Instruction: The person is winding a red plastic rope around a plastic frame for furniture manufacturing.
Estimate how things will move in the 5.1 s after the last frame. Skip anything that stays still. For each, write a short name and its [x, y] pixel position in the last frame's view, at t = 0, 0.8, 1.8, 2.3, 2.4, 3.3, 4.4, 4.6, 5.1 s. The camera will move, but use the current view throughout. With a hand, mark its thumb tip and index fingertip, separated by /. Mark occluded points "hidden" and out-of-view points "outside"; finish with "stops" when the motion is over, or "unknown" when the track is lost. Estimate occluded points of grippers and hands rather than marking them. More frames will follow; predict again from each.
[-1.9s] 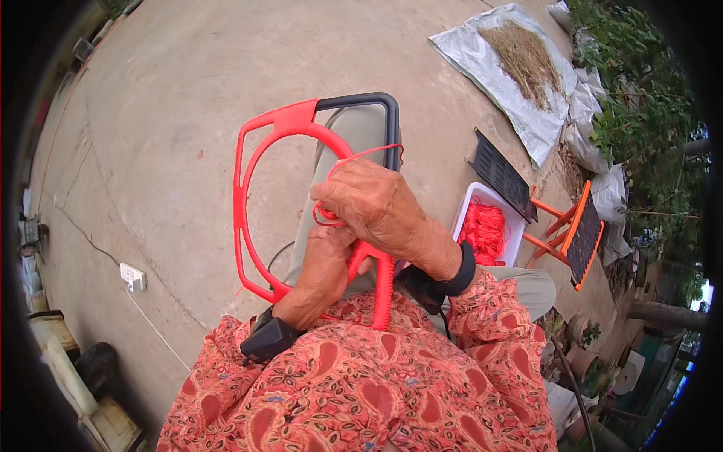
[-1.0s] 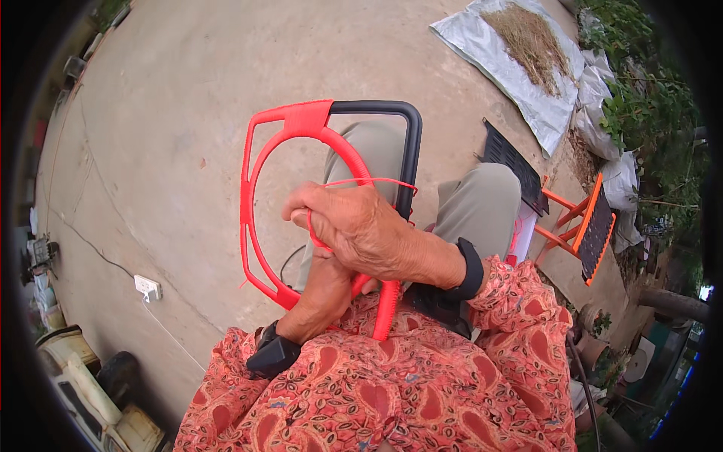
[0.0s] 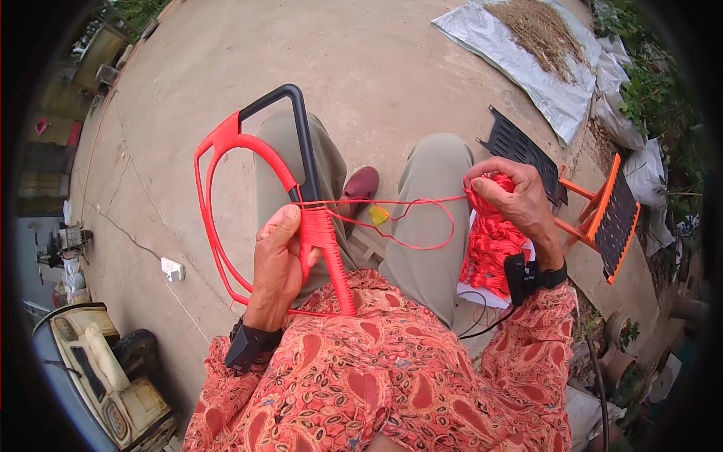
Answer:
black plastic frame partly wrapped in red rope: [282, 172] [282, 170] [301, 167] [304, 165] [305, 164] [317, 169] stops
bundle of red plastic rope: [493, 201] [585, 202] [534, 219] [390, 210] [379, 210] [386, 212] [401, 230] [397, 230] [403, 234]
left hand: [292, 204]/[315, 213] [289, 203]/[310, 210] [307, 199]/[327, 204] [311, 197]/[332, 202] [311, 196]/[331, 202] [325, 205]/[333, 210] [346, 207]/[349, 206] [342, 206]/[349, 202] [322, 194]/[341, 192]
right hand: [482, 182]/[475, 179] [579, 170]/[576, 169] [531, 190]/[531, 206] [364, 197]/[366, 199] [349, 196]/[356, 205] [353, 201]/[361, 211] [371, 206]/[380, 222] [365, 210]/[378, 225] [373, 212]/[387, 227]

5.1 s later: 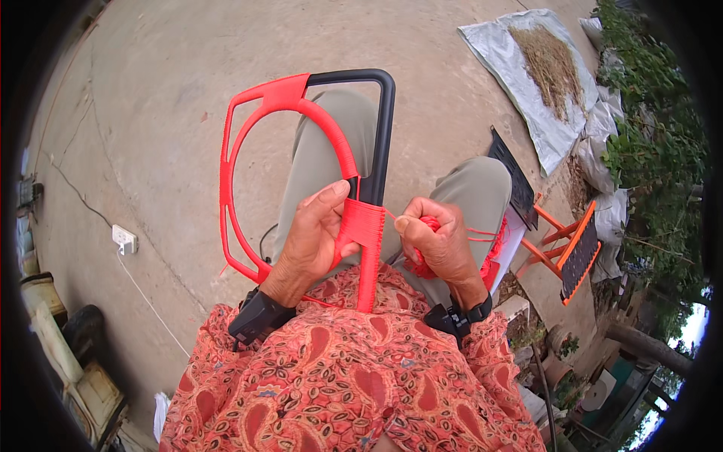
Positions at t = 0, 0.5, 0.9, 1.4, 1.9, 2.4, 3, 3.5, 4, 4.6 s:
black plastic frame partly wrapped in red rope: [343, 153] [347, 153] [348, 150] [349, 152] [355, 153] [343, 149] [338, 148] [326, 117] [324, 112] [344, 148]
bundle of red plastic rope: [425, 243] [448, 254] [466, 190] [463, 209] [462, 148] [323, 169] [343, 175] [307, 170] [315, 153] [313, 160]
left hand: [346, 185]/[365, 186] [365, 199]/[372, 200] [370, 198]/[373, 199] [371, 201]/[371, 205] [374, 205]/[371, 208] [366, 202]/[374, 198] [359, 193]/[365, 190] [363, 195]/[363, 183] [367, 197]/[373, 192] [366, 193]/[373, 192]
right hand: [399, 215]/[407, 233] [474, 201]/[453, 201] [459, 176]/[483, 149] [457, 218]/[468, 194] [469, 167]/[476, 138] [355, 180]/[348, 157] [427, 194]/[427, 197] [320, 178]/[317, 160] [313, 157]/[306, 147] [402, 125]/[413, 96]

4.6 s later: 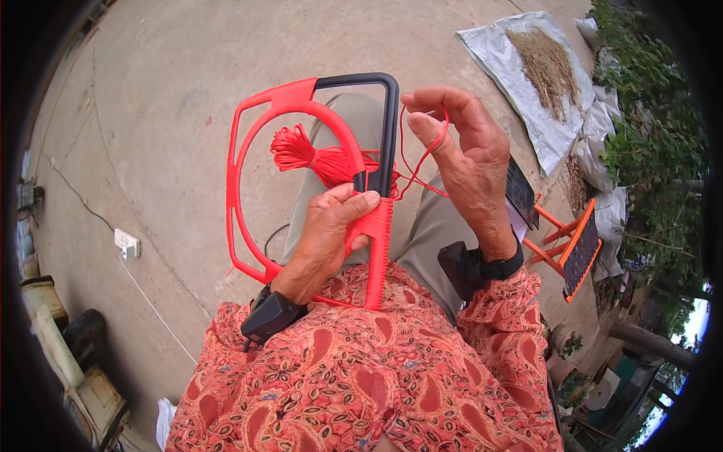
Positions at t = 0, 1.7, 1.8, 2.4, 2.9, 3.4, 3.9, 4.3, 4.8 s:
black plastic frame partly wrapped in red rope: [352, 149] [369, 148] [359, 184] [363, 106] [341, 145] [336, 147] [333, 149] [326, 151] [326, 150]
bundle of red plastic rope: [322, 160] [485, 98] [444, 145] [331, 158] [334, 174] [326, 167] [437, 173] [570, 206] [503, 237]
left hand: [375, 193]/[381, 192] [387, 208]/[388, 206] [389, 211]/[394, 205] [395, 207]/[399, 199] [362, 196]/[367, 191] [363, 198]/[368, 190] [356, 195]/[365, 190] [349, 195]/[355, 192] [346, 195]/[351, 193]
right hand: [412, 126]/[422, 98] [582, 120]/[573, 75] [555, 140]/[537, 90] [349, 152]/[360, 140] [403, 138]/[407, 122] [380, 196]/[380, 176] [447, 194]/[456, 178] [598, 176]/[592, 181] [491, 222]/[485, 212]

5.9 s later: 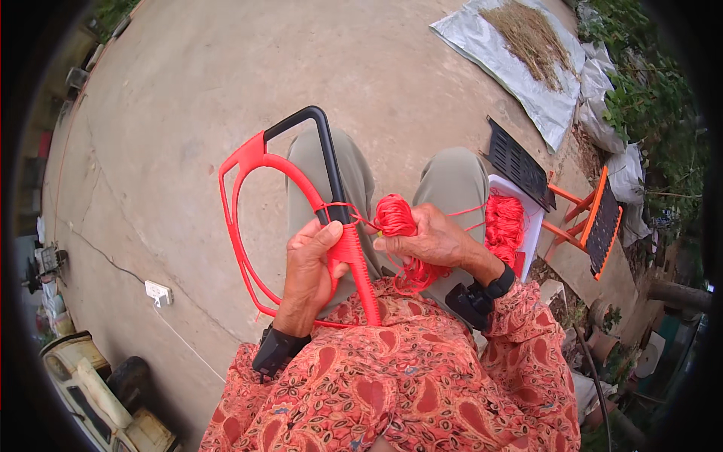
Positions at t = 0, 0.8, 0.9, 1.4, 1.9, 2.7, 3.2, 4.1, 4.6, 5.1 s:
bundle of red plastic rope: [404, 237] [455, 246] [454, 254] [414, 219] [413, 234] [385, 214] [388, 216] [391, 169] [307, 206] [330, 216]
left hand: [337, 222]/[345, 215] [318, 220]/[333, 223] [320, 221]/[333, 225] [322, 221]/[332, 228] [332, 220]/[343, 213] [342, 218]/[351, 216] [347, 216]/[354, 217] [354, 232]/[364, 222] [340, 234]/[353, 223] [339, 219]/[353, 209]
right hand: [378, 246]/[389, 248] [426, 251]/[438, 253] [422, 252]/[436, 253] [390, 214]/[395, 213] [389, 230]/[406, 243] [358, 222]/[368, 229] [363, 222]/[373, 230] [377, 167]/[370, 149] [329, 210]/[317, 194] [398, 193]/[383, 199]

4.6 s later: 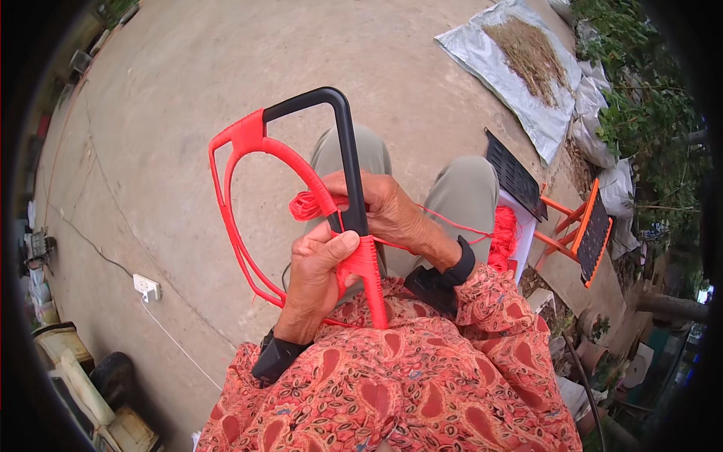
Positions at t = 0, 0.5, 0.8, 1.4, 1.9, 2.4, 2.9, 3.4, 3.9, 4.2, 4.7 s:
black plastic frame partly wrapped in red rope: [316, 186] [321, 180] [330, 180] [318, 155] [322, 173] [316, 184] [313, 178] [313, 191] [310, 185] [308, 191] [312, 182]
bundle of red plastic rope: [316, 205] [340, 215] [345, 214] [302, 223] [313, 176] [575, 211] [460, 195] [455, 226] [555, 211] [567, 205] [434, 214]
left hand: [351, 234]/[363, 223] [350, 219]/[363, 210] [360, 223]/[371, 209] [362, 226]/[362, 210] [363, 228]/[368, 221] [342, 222]/[349, 219] [337, 214]/[344, 217] [337, 226]/[342, 224] [334, 222]/[338, 220] [332, 223]/[339, 218] [335, 213]/[341, 211]
right hand: [339, 209]/[328, 193] [412, 195]/[395, 200] [421, 232]/[409, 213] [313, 226]/[318, 210] [309, 137]/[309, 149] [569, 191]/[573, 199] [460, 201]/[475, 171] [449, 233]/[459, 217] [562, 198]/[564, 203] [561, 203]/[562, 202] [424, 211]/[423, 206]

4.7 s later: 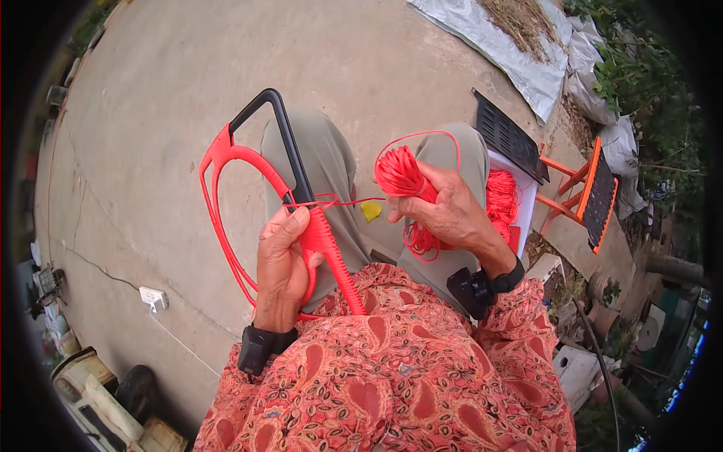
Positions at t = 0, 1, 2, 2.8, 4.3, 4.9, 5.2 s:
black plastic frame partly wrapped in red rope: [273, 177] [292, 171] [305, 176] [307, 177] [295, 176] [288, 177] [280, 187]
bundle of red plastic rope: [411, 194] [377, 204] [367, 184] [365, 182] [379, 202] [400, 192] [383, 143]
left hand: [301, 207]/[309, 203] [322, 207]/[333, 204] [311, 215]/[327, 217] [315, 211]/[333, 216] [327, 211]/[337, 212] [319, 218]/[332, 212] [317, 232]/[332, 218]
right hand: [399, 192]/[399, 186] [367, 205]/[371, 194] [346, 176]/[356, 182] [337, 185]/[356, 184] [351, 214]/[355, 219] [383, 194]/[382, 181] [376, 159]/[375, 134]

